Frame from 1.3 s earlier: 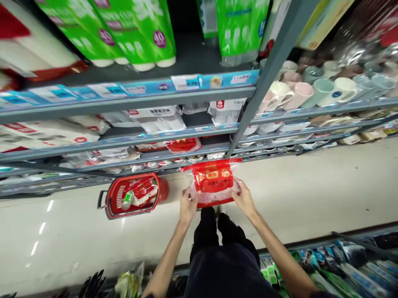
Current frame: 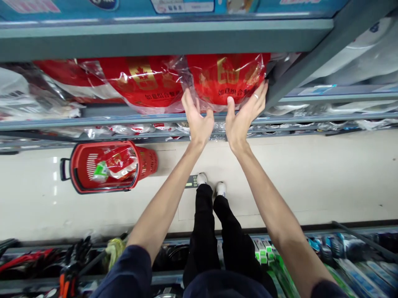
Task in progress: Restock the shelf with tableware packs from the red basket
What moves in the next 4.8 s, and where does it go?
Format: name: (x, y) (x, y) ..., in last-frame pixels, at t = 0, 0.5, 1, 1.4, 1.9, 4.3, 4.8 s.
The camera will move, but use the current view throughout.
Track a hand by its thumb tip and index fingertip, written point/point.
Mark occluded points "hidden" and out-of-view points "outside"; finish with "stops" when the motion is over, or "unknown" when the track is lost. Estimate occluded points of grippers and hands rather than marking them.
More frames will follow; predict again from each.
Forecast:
left hand: (212, 104)/(186, 81) (221, 105)/(204, 81) (223, 104)/(204, 84) (225, 105)/(216, 82) (215, 107)/(212, 99) (97, 234)/(109, 232) (97, 243)/(113, 240)
right hand: (233, 96)/(267, 75) (234, 91)/(253, 79) (235, 92)/(257, 77) (234, 90)/(248, 69) (234, 116)/(232, 111) unknown

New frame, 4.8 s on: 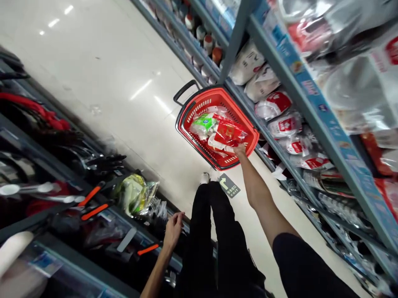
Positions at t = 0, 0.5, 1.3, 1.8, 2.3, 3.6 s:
red pack of white tableware: (228, 135) (225, 153) (319, 211) (388, 161) (370, 141) (378, 141)
left hand: (183, 213)/(185, 215) (197, 198)/(196, 198) (377, 261)/(336, 216) outside (395, 145)/(390, 133) (385, 159)/(390, 143)
right hand: (231, 139)/(234, 141) (235, 163)/(236, 166) outside outside (392, 178)/outside outside

